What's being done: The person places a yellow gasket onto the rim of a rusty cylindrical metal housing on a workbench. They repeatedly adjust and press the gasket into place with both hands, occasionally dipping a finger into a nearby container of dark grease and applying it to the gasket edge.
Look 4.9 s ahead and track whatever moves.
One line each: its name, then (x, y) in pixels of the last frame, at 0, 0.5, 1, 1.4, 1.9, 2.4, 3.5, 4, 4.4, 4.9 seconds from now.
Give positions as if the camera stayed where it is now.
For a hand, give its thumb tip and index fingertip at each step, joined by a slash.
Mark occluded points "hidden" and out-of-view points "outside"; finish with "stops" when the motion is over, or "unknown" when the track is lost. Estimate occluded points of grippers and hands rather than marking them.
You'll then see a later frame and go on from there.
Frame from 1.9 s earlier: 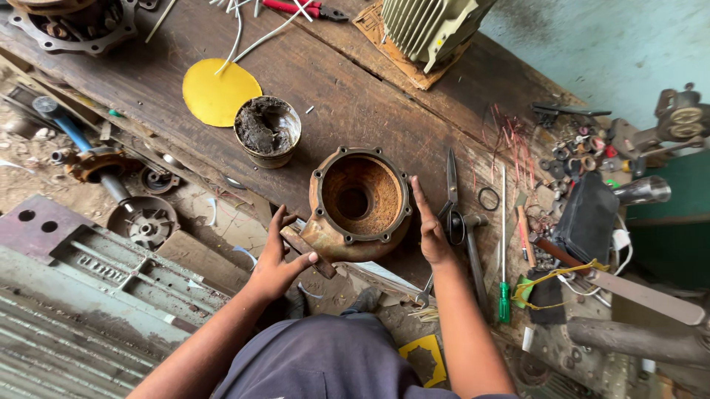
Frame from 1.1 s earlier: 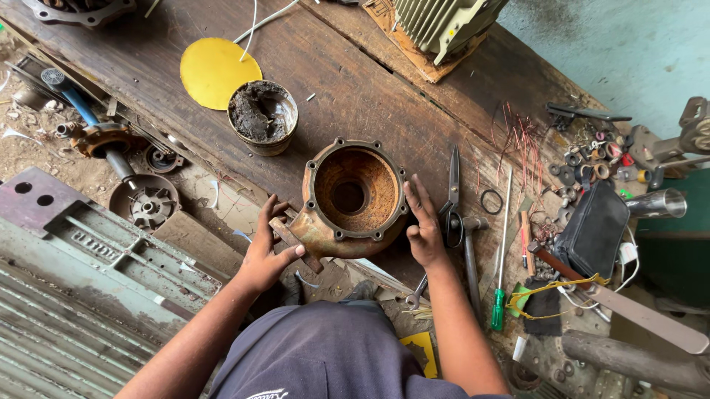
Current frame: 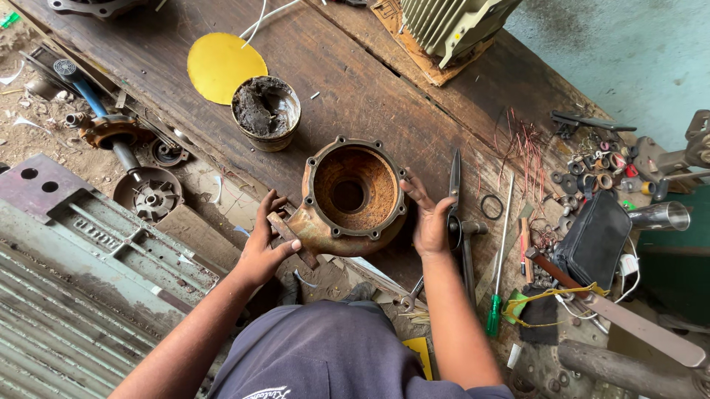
yellow ring gasket: (549, 304) (549, 304) (549, 304) (549, 304) (549, 304) (549, 304) (549, 304) (547, 278) (461, 284) (419, 333)
right hand: (455, 194)/(401, 179) (463, 184)/(405, 179) (403, 207)/(413, 183) (422, 215)/(416, 169) (402, 254)/(403, 202) (377, 280)/(390, 224) (476, 356)/(518, 343) (518, 394)/(558, 383) (492, 374)/(531, 356) (476, 284)/(450, 248)

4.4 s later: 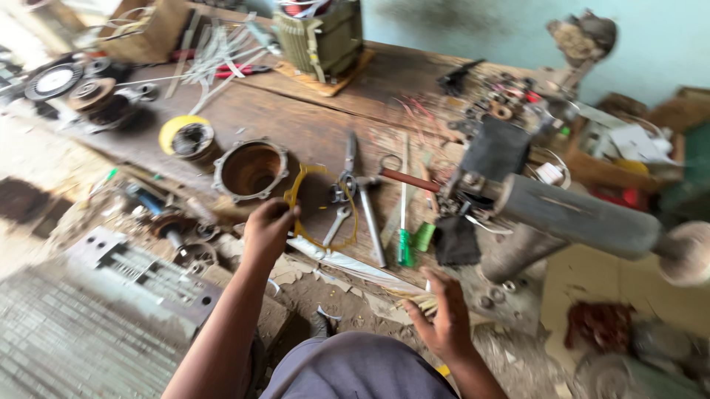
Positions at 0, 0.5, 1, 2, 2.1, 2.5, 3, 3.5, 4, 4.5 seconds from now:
yellow ring gasket: (323, 209) (284, 249) (247, 201) (255, 168) (258, 168) stops
left hand: (299, 209)/(294, 207) (246, 259)/(250, 256) (219, 225)/(212, 210) (240, 197)/(240, 209) (242, 197)/(241, 210) (240, 195)/(238, 205) (239, 198)/(236, 208) (238, 194)/(228, 202) (244, 193)/(226, 200) (247, 193)/(225, 189)
right hand: (407, 301)/(426, 269) (350, 213)/(341, 198) (320, 184)/(319, 160) (295, 141)/(299, 126) (297, 144)/(301, 126) (306, 160)/(310, 137) (305, 157)/(312, 136) (312, 155)/(317, 137) stops

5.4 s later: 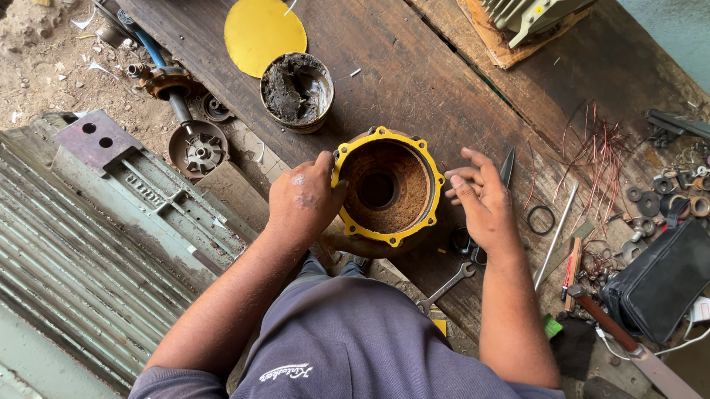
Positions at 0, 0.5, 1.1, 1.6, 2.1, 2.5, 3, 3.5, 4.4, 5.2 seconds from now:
left hand: (344, 186)/(325, 173) (343, 182)/(323, 168) (343, 174)/(322, 158) (349, 154)/(329, 135) (352, 148)/(333, 129) (349, 165)/(325, 138) (334, 189)/(323, 163) (333, 189)/(323, 165) (332, 190)/(323, 176) (331, 192)/(322, 177)
right hand: (457, 179)/(464, 152) (457, 182)/(463, 155) (457, 186)/(462, 160) (447, 207)/(452, 179) (450, 203)/(459, 177) (444, 203)/(452, 164) (443, 209)/(449, 170) (434, 216)/(446, 174) (428, 222)/(447, 179) (419, 209)/(451, 159)

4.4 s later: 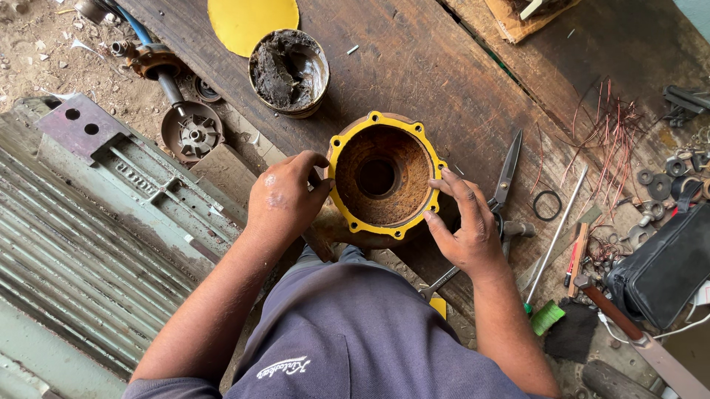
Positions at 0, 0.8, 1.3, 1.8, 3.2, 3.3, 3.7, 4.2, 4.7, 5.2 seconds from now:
left hand: (330, 180)/(321, 166) (329, 182)/(320, 168) (330, 185)/(324, 170) (340, 190)/(327, 177) (354, 228)/(325, 171) (354, 228)/(325, 171) (355, 227)/(326, 169) (355, 228)/(325, 171) (337, 212)/(322, 170) (332, 203)/(326, 178)
right hand: (426, 212)/(445, 170) (417, 199)/(450, 150) (408, 196)/(442, 141) (410, 196)/(442, 142) (418, 188)/(445, 137) stops

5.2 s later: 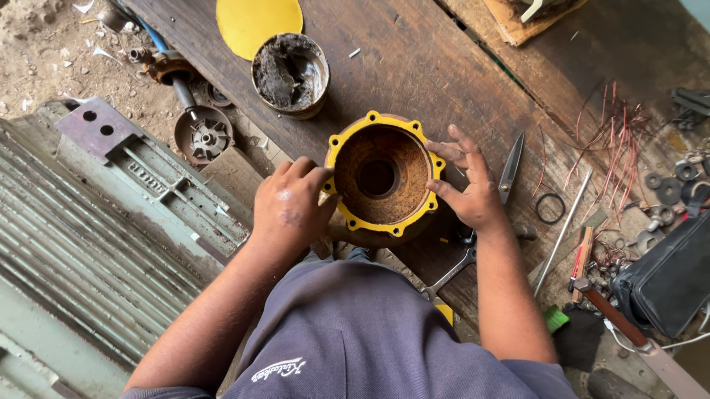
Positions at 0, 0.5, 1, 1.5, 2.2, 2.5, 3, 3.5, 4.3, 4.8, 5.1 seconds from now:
left hand: (335, 200)/(330, 175) (344, 198)/(333, 177) (313, 162)/(268, 107) (319, 110)/(266, 32) (319, 110)/(268, 37) (318, 109)/(267, 37) (315, 108)/(264, 33) (316, 112)/(269, 34) (416, 217)/(453, 185) (407, 221)/(439, 181) (410, 225)/(442, 184)
right hand: (425, 183)/(451, 130) (383, 138)/(387, 84) (352, 108)/(331, 48) (375, 70)/(317, 46) (349, 90)/(309, 52) (355, 97)/(324, 73) (339, 119)/(320, 96) (383, 125)/(367, 83) (454, 264)/(471, 229) (438, 254)/(451, 220) (432, 240)/(458, 207)

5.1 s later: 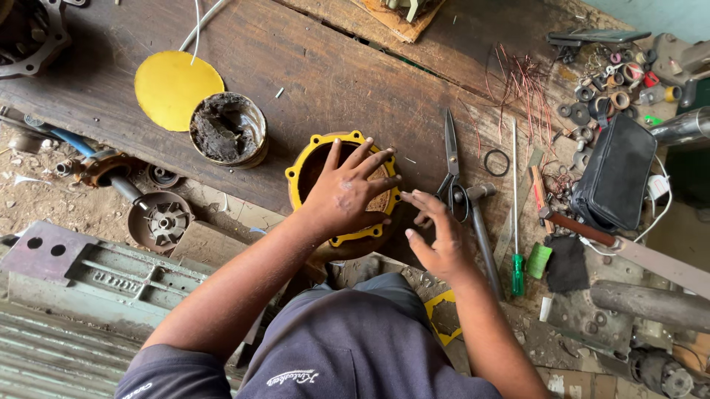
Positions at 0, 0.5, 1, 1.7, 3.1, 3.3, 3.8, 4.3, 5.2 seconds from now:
left hand: (385, 225)/(398, 179) (373, 219)/(389, 184) (367, 239)/(374, 221) (370, 246)/(369, 228) (356, 239)/(345, 232) (354, 238)/(343, 233) (338, 231)/(332, 221) (289, 207)/(278, 197) (304, 231)/(293, 229)
right hand: (408, 231)/(419, 193) (404, 230)/(406, 194) (401, 242)/(407, 205) (399, 239)/(395, 205) (389, 256)/(380, 229) (394, 258)/(386, 230) (388, 262)/(381, 234) (374, 268)/(371, 234) (363, 273)/(355, 240)

